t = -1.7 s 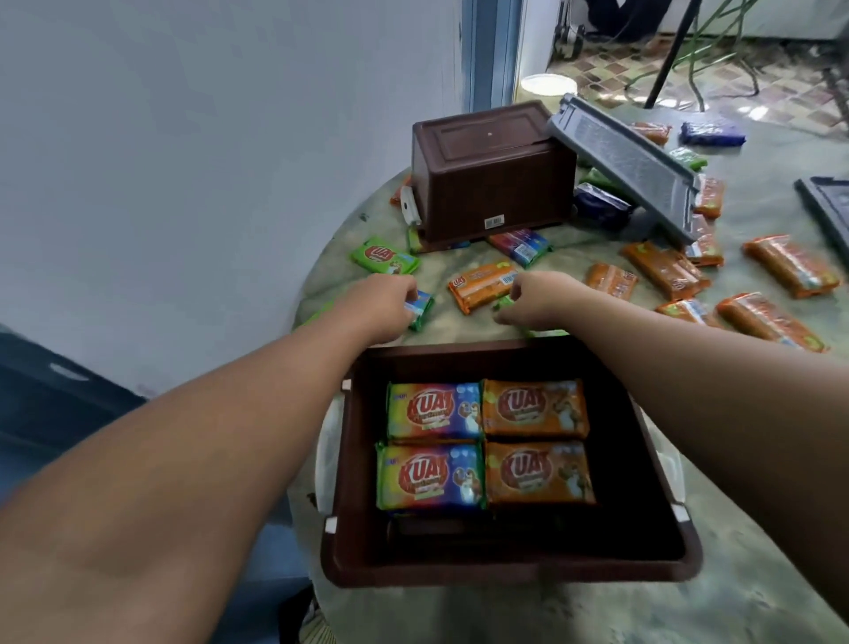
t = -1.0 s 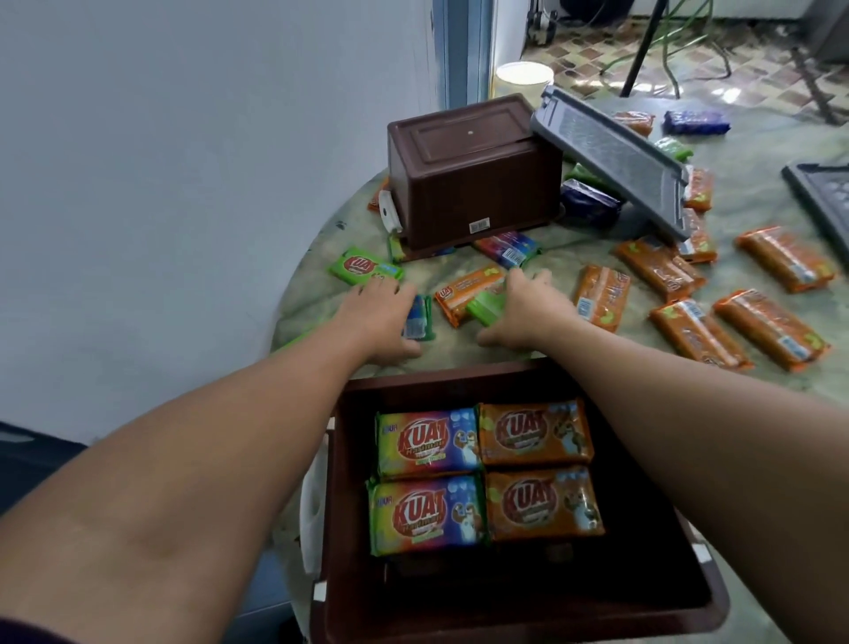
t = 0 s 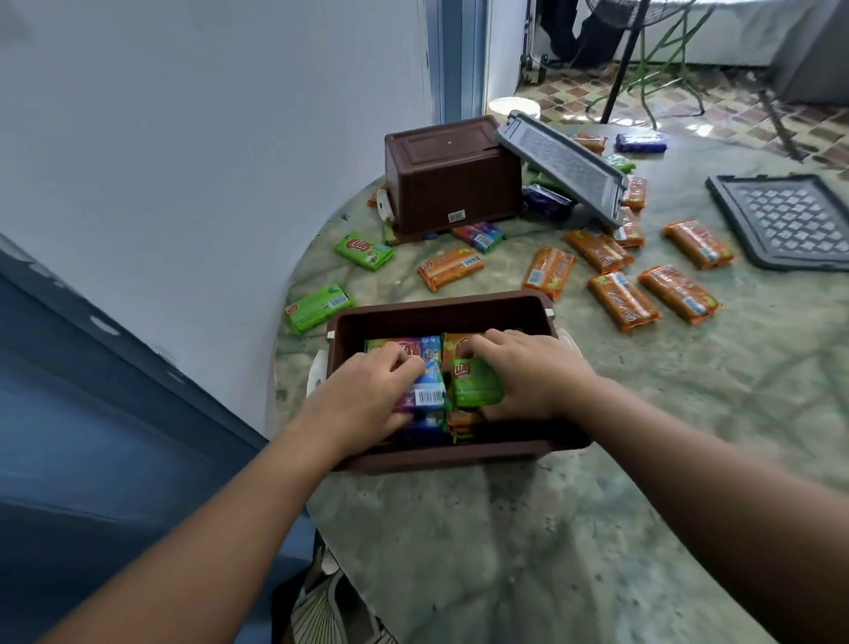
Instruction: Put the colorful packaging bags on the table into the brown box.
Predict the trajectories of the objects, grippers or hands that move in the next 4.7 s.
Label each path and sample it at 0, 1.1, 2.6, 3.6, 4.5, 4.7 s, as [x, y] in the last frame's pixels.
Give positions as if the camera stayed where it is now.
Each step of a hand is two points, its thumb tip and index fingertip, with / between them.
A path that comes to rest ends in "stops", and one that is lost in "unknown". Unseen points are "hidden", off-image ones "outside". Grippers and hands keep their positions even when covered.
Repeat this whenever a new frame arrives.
rainbow-colored packet: [414, 388] [409, 388] [409, 401] stops
green packet: [318, 308] [318, 308] [318, 308] [328, 292] [371, 263] [380, 245]
left hand: [409, 415]/[414, 373] [426, 393]/[423, 349] [419, 434]/[422, 374] [341, 291]/[334, 283] [388, 286]/[365, 249] [397, 272]/[375, 230]
right hand: [473, 413]/[460, 345] [469, 416]/[454, 345] [470, 424]/[449, 357] [424, 273]/[425, 264] [435, 296]/[448, 265] [422, 270]/[444, 243]

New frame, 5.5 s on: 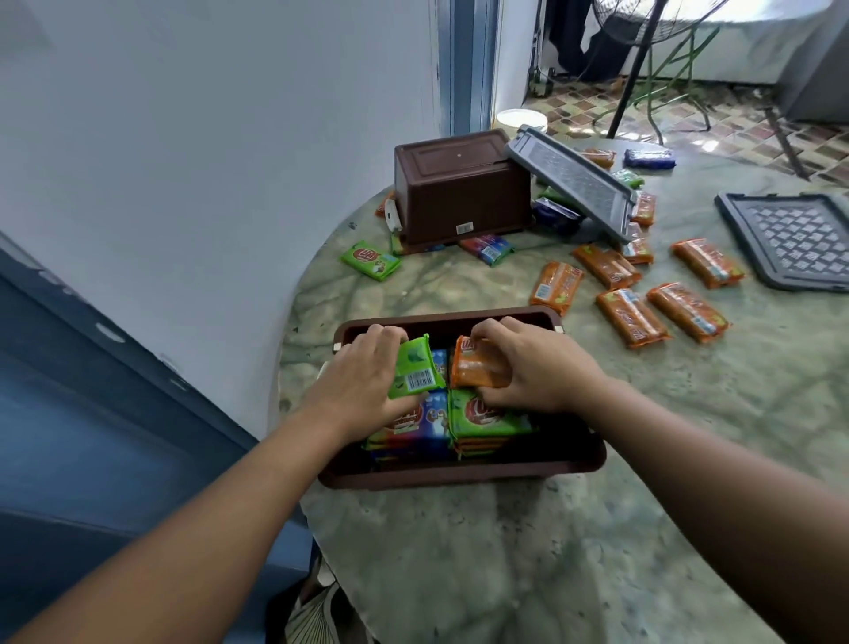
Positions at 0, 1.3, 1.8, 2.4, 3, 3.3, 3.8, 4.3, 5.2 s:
green packet: [371, 260] [371, 260] [371, 260] [371, 260] [371, 260] [371, 260] [371, 260] [371, 262] [412, 272]
orange packet: [556, 287] [556, 287] [556, 287] [556, 287] [556, 287] [556, 287] [556, 287] [556, 287] [514, 278]
left hand: [426, 397]/[403, 342] [432, 350]/[437, 325] [415, 384]/[424, 354] [410, 388]/[418, 355] [408, 386]/[422, 353] [424, 391]/[424, 355] [396, 270]/[396, 274] [365, 285]/[375, 255] [427, 291]/[406, 259]
right hand: [477, 391]/[472, 329] [469, 365]/[470, 330] [487, 330]/[480, 325] [471, 366]/[465, 322] [470, 375]/[455, 338] [466, 365]/[460, 336] [460, 268]/[462, 277] [460, 276]/[468, 276] [498, 297]/[525, 261]

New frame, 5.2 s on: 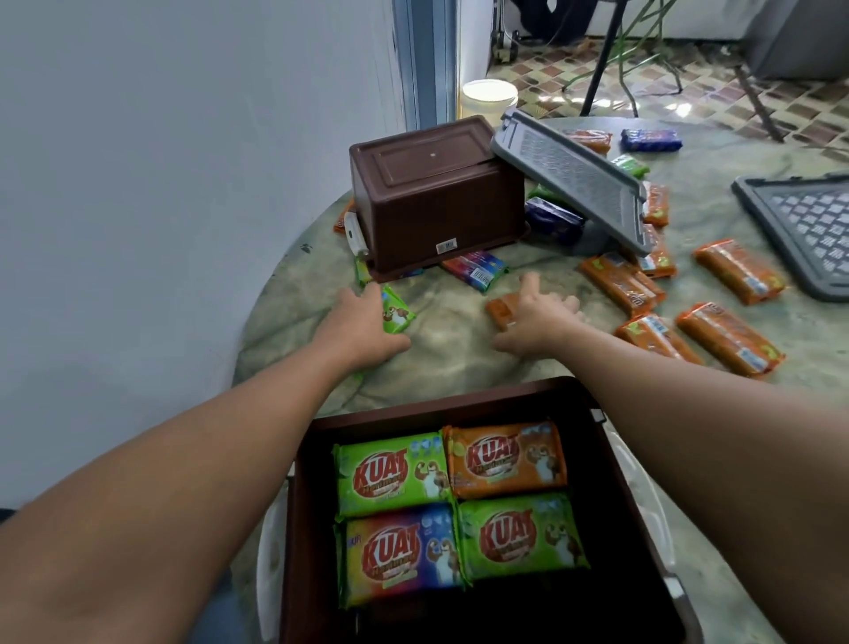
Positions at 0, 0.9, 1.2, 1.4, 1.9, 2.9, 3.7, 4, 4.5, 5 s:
green packet: [390, 474] [390, 474] [390, 474] [390, 474] [390, 474] [390, 474] [390, 474] [390, 474] [389, 477] [400, 494]
green packet: [386, 308] [403, 510] [409, 560] [412, 557] [409, 562] [404, 565] [403, 560] [400, 569] [383, 540] [400, 557]
orange packet: [515, 311] [499, 461] [499, 490] [500, 492] [501, 501] [504, 532] [507, 551] [515, 553] [510, 519] [525, 525]
brown plastic box with white latches: [471, 524] [471, 524] [471, 524] [471, 524] [471, 524] [471, 524] [471, 524] [471, 524] [451, 498] [467, 508]
left hand: [408, 340]/[377, 297] [430, 551]/[411, 439] [436, 605]/[430, 482] [441, 597]/[440, 479] [444, 610]/[418, 521] [435, 602]/[421, 513] [442, 601]/[427, 507] [425, 543]/[380, 476] [317, 446]/[288, 451] [306, 483]/[292, 494]
right hand: [499, 343]/[527, 290] [496, 519]/[491, 411] [498, 555]/[487, 438] [496, 554]/[486, 439] [500, 560]/[484, 442] [497, 502]/[477, 460] [502, 587]/[460, 482] [506, 514]/[505, 422] [579, 446]/[566, 426] [581, 430]/[564, 416]

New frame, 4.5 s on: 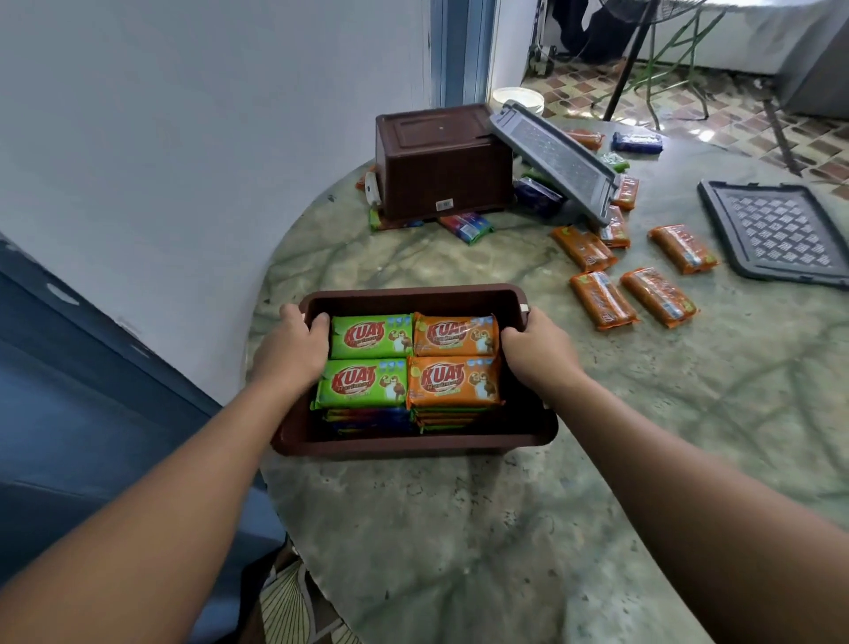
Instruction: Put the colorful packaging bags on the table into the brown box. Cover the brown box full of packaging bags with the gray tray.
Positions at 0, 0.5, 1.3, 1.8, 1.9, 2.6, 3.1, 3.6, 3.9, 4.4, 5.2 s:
green packet: [370, 336] [375, 347] [422, 417] [483, 453] [506, 463] [554, 491] [704, 501] [802, 498] [848, 495] outside outside
orange packet: [455, 333] [458, 337] [504, 369] [551, 386] [568, 391] [598, 406] [700, 399] [778, 397] [820, 397] outside outside
green packet: [361, 384] [371, 396] [447, 469] [520, 505] [547, 515] [604, 541] [759, 536] outside outside outside outside
orange packet: [454, 380] [464, 384] [536, 414] [596, 428] [618, 432] [663, 442] [783, 421] outside outside outside outside
brown plastic box with white latches: [415, 372] [427, 379] [488, 426] [541, 447] [561, 452] [600, 467] [708, 458] [791, 456] [837, 454] outside outside
gray plastic tray lid: [777, 231] [777, 231] [777, 231] [777, 231] [777, 231] [777, 231] [777, 231] [777, 231] [777, 231] [777, 231] [800, 230]
left hand: [322, 311]/[301, 319] [312, 332]/[300, 344] [353, 437]/[335, 448] [427, 495]/[400, 510] [455, 512]/[425, 529] [513, 556]/[491, 580] [701, 584]/[708, 611] [822, 583]/[804, 612] outside/[848, 604] outside [830, 241]/[797, 260]
right hand: [509, 330]/[505, 322] [514, 322]/[505, 315] [548, 340]/[535, 334] [590, 351]/[572, 342] [604, 354]/[588, 346] [629, 365]/[609, 355] [715, 350]/[692, 345] [793, 349]/[767, 343] [834, 350]/[816, 346] outside [806, 196]/[776, 187]

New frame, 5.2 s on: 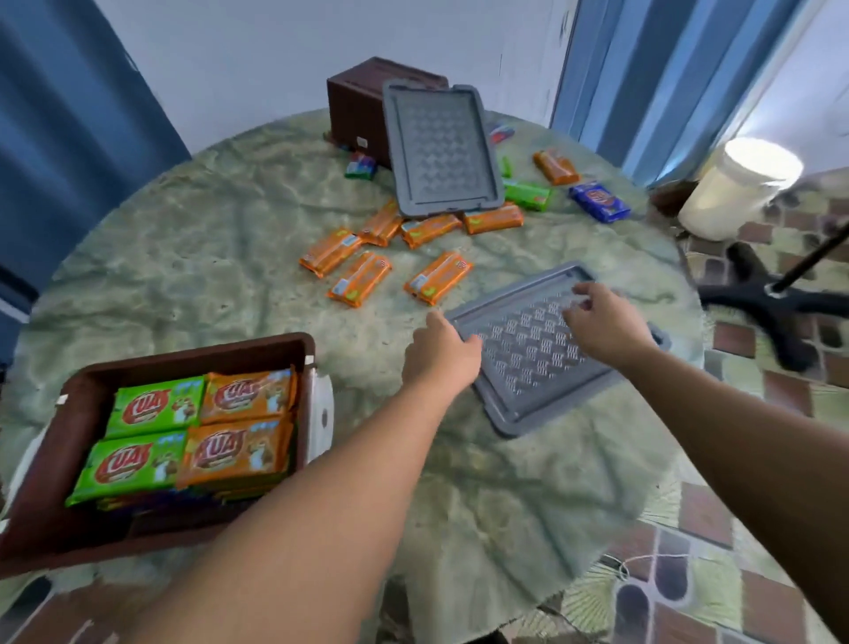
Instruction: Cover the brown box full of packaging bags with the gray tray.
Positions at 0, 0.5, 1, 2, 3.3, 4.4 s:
gray plastic tray lid: [544, 345] [533, 349] [474, 303] [241, 391] [240, 424] [232, 427]
left hand: [475, 334]/[442, 328] [496, 338]/[444, 348] [447, 268]/[369, 262] [135, 385]/[47, 383] [99, 414]/[78, 431] [80, 431]/[23, 403]
right hand: [566, 312]/[575, 292] [583, 321]/[611, 300] [527, 271]/[567, 276] [231, 369]/[316, 337] [226, 384]/[306, 351] [314, 378]/[290, 387]

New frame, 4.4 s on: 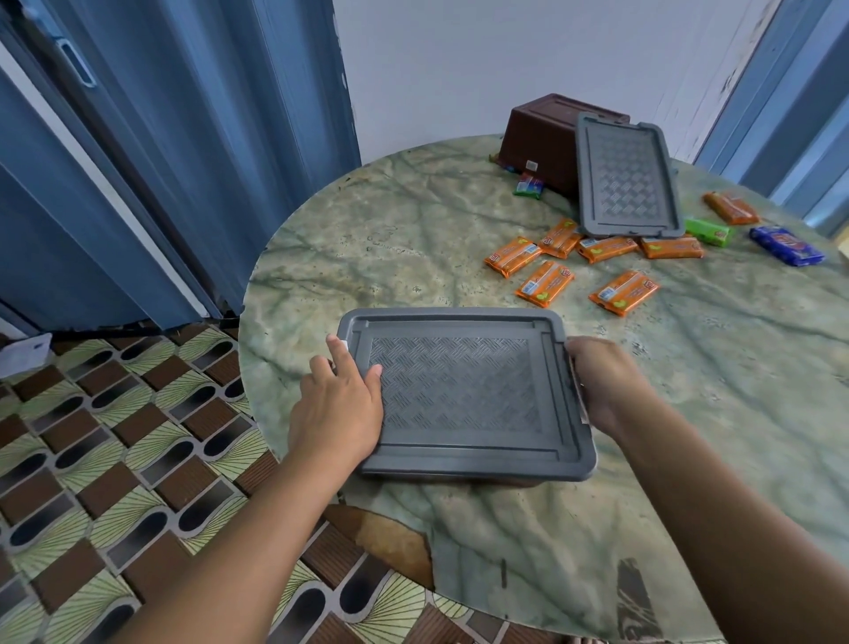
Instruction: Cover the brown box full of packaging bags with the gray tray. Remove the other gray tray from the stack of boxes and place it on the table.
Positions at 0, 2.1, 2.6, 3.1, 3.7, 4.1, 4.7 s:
gray plastic tray lid: [459, 390] [432, 390] stops
gray plastic tray lid: [627, 175] [627, 175] [628, 175] [602, 192] [637, 213] [660, 315] [658, 424]
right hand: [570, 354]/[546, 359] [745, 183]/[738, 175] [684, 170]/[674, 157] [648, 144]/[642, 121] [679, 146]/[675, 156] [695, 247]/[691, 255] [690, 351]/[709, 353]

